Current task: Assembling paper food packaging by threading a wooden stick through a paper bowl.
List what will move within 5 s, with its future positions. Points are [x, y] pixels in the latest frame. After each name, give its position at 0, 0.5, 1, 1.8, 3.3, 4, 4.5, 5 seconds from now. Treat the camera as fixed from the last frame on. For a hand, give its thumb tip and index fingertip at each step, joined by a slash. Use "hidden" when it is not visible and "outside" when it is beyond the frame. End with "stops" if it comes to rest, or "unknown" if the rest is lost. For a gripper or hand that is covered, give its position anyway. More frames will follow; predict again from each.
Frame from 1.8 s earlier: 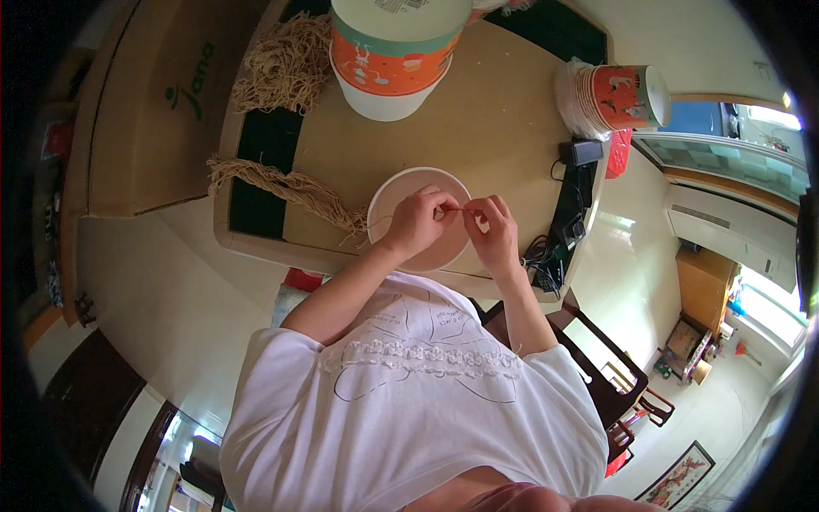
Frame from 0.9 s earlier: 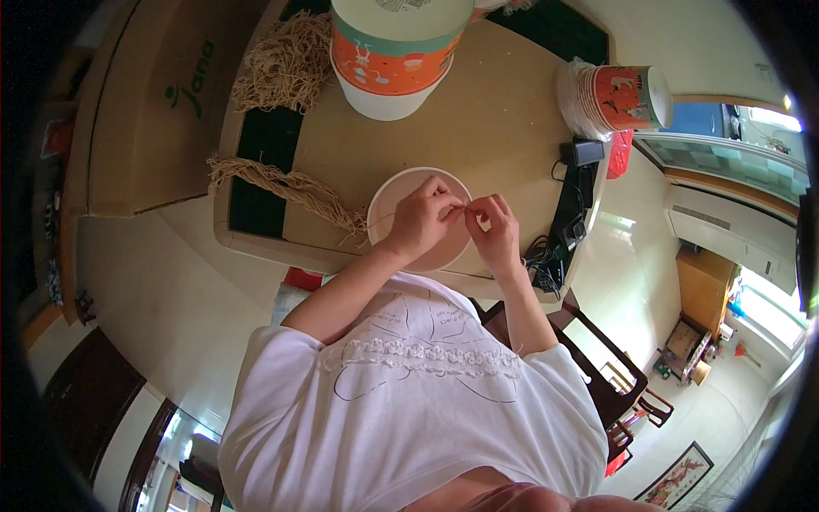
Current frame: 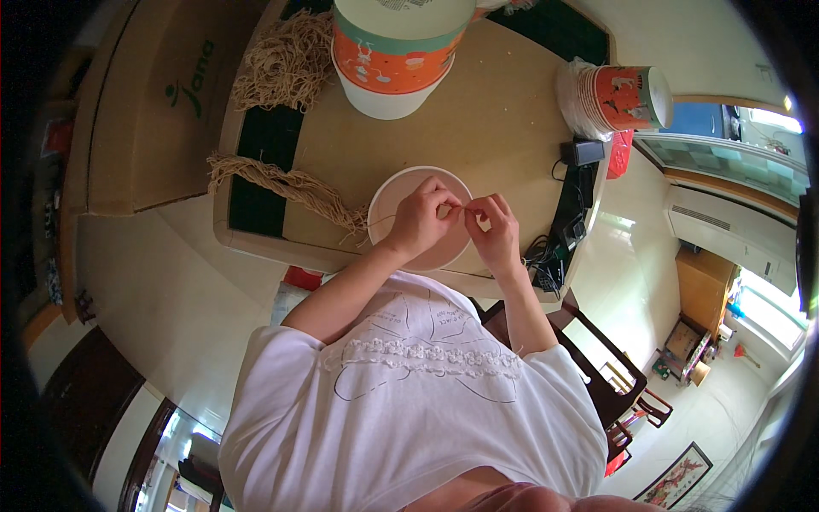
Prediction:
left hand: [456, 213]/[455, 207] [453, 210]/[450, 206] [452, 211]/[450, 206] [459, 212]/[458, 205] [442, 208]/[436, 206] [428, 208]/[423, 206] [453, 211]/[453, 206] [445, 213]/[442, 210]

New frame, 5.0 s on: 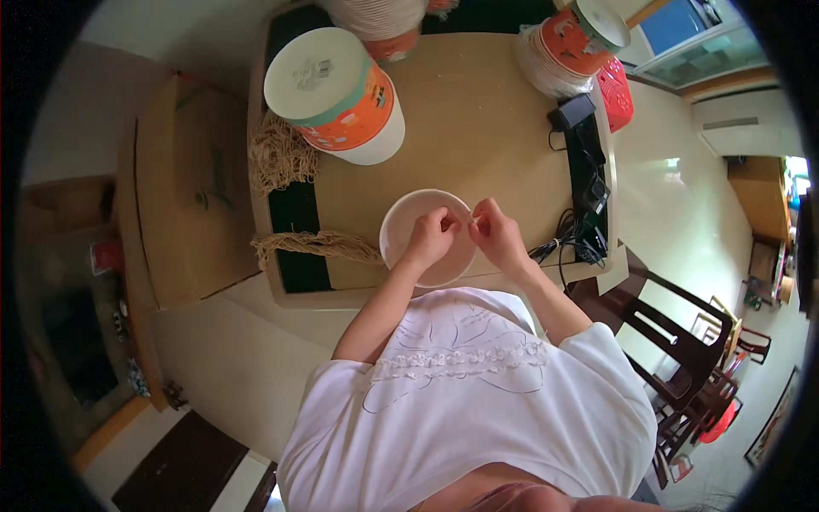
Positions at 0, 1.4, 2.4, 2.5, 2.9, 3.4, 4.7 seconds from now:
orange paper bowl with white inside: [429, 238] [428, 245] [445, 191] [448, 173] stops
single strand of tan twine: [457, 224] [451, 210] [445, 191] [443, 194] [439, 201] [443, 207] [447, 209]
left hand: [459, 224]/[456, 222] [445, 212]/[443, 208] [432, 226]/[436, 227] [428, 249]/[435, 252] [440, 274]/[447, 271] [441, 274]/[447, 270] [416, 265]/[417, 264]
right hand: [473, 224]/[479, 214] [469, 224]/[471, 216] [477, 157]/[478, 153] [474, 136]/[475, 131] [462, 154]/[462, 147] [444, 251]/[435, 259] [428, 278]/[425, 262]

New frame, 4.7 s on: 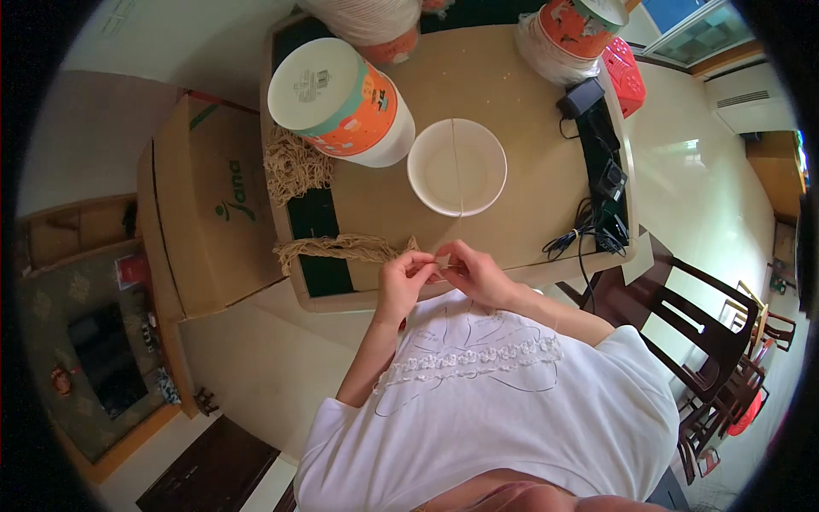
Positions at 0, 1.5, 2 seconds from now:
orange paper bowl with white inside: [457, 168] [461, 194] [474, 203]
single strand of tan twine: [461, 205] [455, 231] [461, 221]
left hand: [434, 263]/[435, 262] [450, 202]/[453, 189] [458, 213]/[461, 207]
right hand: [445, 276]/[442, 260] [456, 294]/[455, 294] [471, 226]/[479, 221]

